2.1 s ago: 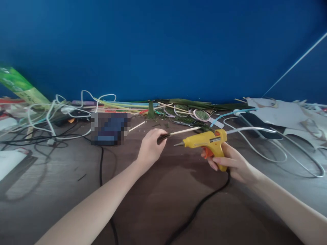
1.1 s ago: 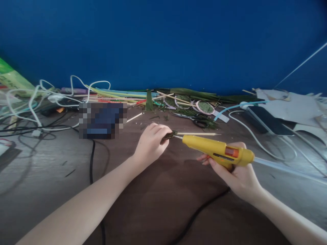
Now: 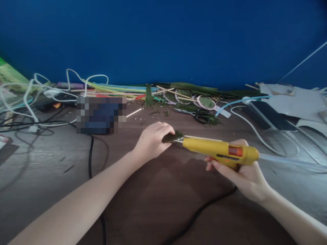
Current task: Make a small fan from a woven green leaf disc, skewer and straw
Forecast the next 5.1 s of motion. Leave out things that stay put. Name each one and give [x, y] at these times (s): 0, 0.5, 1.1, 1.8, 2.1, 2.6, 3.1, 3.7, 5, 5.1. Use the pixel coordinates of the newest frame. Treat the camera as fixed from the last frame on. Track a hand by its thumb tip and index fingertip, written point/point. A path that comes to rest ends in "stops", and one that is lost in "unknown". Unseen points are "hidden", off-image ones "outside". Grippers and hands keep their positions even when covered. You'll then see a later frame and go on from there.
yellow hot glue gun: [223, 150] [221, 150] [224, 150] [226, 148] [227, 148] [228, 147] [226, 146] [231, 144] [233, 136] [233, 136]
woven green leaf disc on a skewer: [171, 137] [173, 139] [172, 139] [171, 138] [171, 138] [172, 139] [171, 140] [174, 144] [177, 144] [177, 144]
left hand: [171, 139]/[173, 137] [173, 139]/[175, 138] [173, 138]/[174, 138] [171, 138]/[172, 137] [171, 138]/[172, 137] [169, 139]/[173, 138] [167, 139]/[173, 139] [175, 152]/[175, 143] [176, 146]/[181, 151] [177, 146]/[181, 150]
right hand: [214, 163]/[218, 157] [214, 164]/[219, 158] [216, 161]/[225, 154] [218, 160]/[226, 154] [219, 158]/[224, 155] [222, 158]/[230, 150] [222, 158]/[228, 150] [230, 159]/[227, 159] [232, 150]/[227, 149] [232, 150]/[227, 149]

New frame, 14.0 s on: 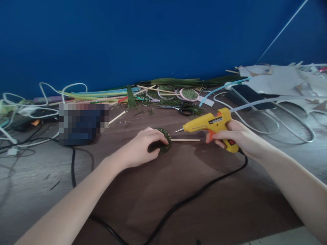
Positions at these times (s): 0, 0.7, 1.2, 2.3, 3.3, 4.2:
yellow hot glue gun: [212, 122] [212, 122] [211, 122] [212, 122] [221, 111] [213, 119]
right hand: [212, 135]/[210, 136] [212, 135]/[210, 137] [211, 135]/[210, 135] [212, 136]/[210, 135] [215, 117]/[214, 116] [218, 112]/[217, 127]

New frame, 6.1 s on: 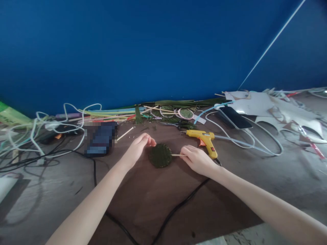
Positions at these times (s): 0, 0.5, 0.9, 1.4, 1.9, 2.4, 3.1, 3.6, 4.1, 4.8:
woven green leaf disc on a skewer: [160, 155] [160, 140] [151, 119] [153, 119] [154, 119] [154, 118] [148, 122] [147, 121] [150, 121] [158, 118]
left hand: [149, 135]/[148, 144] [144, 135]/[145, 134] [160, 136]/[163, 134] [160, 135]/[160, 136] [160, 136]/[160, 137] [160, 134]/[161, 135] [156, 128]/[154, 129] [155, 127]/[153, 130] [156, 127]/[154, 130] [161, 133]/[161, 135]
right hand: [182, 155]/[184, 159] [180, 148]/[183, 151] [166, 136]/[166, 137] [162, 139]/[163, 143] [160, 140]/[163, 143] [161, 139]/[163, 143] [157, 140]/[161, 145] [155, 142]/[159, 146] [155, 142]/[157, 148] [159, 140]/[160, 143]

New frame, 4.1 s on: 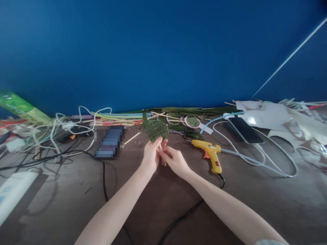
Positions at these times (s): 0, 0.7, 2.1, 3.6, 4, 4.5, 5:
woven green leaf disc on a skewer: [157, 131] [164, 128] [163, 129] [159, 149] stops
left hand: [162, 138]/[160, 139] [167, 144]/[167, 145] [167, 145]/[168, 149] [141, 119]/[140, 116] [139, 120]/[138, 116] [139, 119]/[138, 116] [137, 115]/[137, 116]
right hand: [161, 152]/[161, 157] [164, 149]/[165, 153] [163, 152]/[168, 157] [167, 167]/[170, 170] stops

